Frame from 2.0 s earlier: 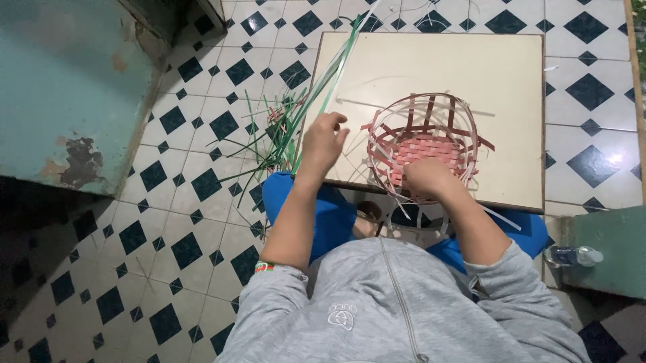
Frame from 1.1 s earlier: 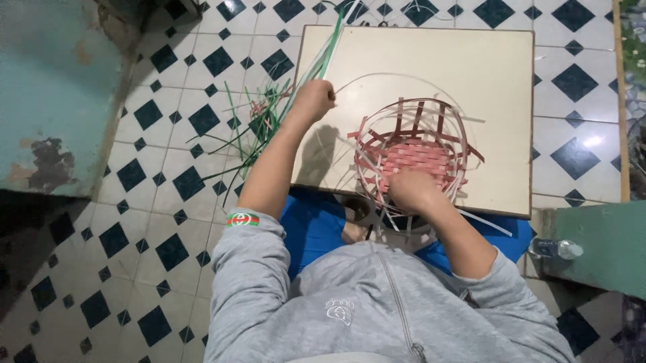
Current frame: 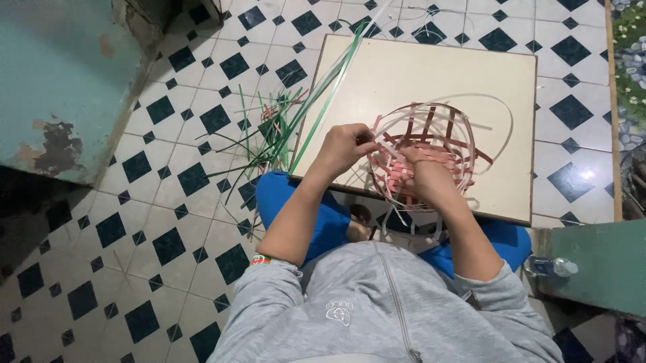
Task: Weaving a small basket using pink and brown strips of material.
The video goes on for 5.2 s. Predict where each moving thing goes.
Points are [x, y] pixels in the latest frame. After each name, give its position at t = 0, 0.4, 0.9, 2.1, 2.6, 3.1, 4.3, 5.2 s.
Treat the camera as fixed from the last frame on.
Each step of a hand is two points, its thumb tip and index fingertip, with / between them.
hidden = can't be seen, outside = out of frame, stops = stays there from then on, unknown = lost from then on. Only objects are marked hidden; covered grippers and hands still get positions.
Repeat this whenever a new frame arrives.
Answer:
long pale pink strip: [495, 99] [506, 128] [521, 137] [502, 137] [487, 105] [478, 103] [470, 91] [476, 116]
left hand: [378, 149]/[374, 141] [381, 152]/[379, 146] [391, 161]/[390, 152] [373, 157]/[372, 151] [373, 153]/[368, 150] [367, 152]/[364, 146] [365, 147]/[364, 139] [365, 144]/[370, 139]
right hand: [403, 176]/[401, 151] [394, 165]/[398, 139] [384, 158]/[383, 149] [396, 165]/[391, 148] [410, 165]/[403, 155] [406, 188]/[408, 185] [402, 185]/[407, 182] [403, 185]/[404, 178]

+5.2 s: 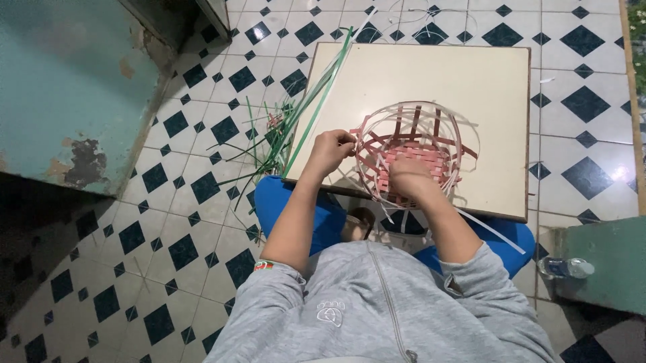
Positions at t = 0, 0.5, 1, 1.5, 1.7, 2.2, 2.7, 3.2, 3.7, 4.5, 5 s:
long pale pink strip: [459, 114] [466, 103] [467, 100] [447, 93] [429, 82] [486, 112] [479, 106] [472, 105] [470, 110] [476, 105] [476, 103]
left hand: [353, 147]/[357, 142] [357, 146]/[362, 138] [361, 145]/[361, 141] [349, 145]/[346, 143] [351, 134]/[347, 130] [368, 138]/[369, 137] [367, 146]/[369, 148] [369, 154]/[375, 149] [371, 153]/[372, 149] [362, 149]/[366, 149] [372, 149]/[377, 147]

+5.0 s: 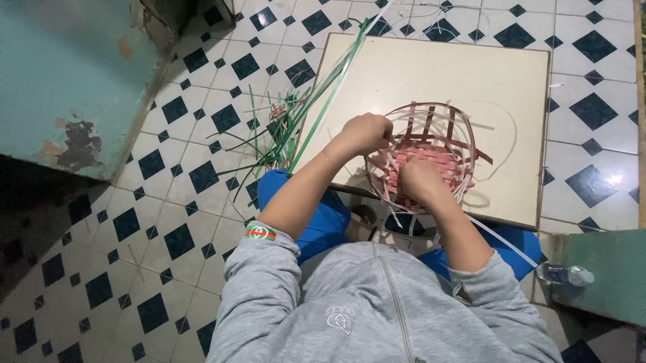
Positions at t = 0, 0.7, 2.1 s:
long pale pink strip: [495, 103] [487, 122] [482, 108]
left hand: [383, 145]/[388, 142] [382, 139]/[382, 136] [384, 132]/[381, 127]

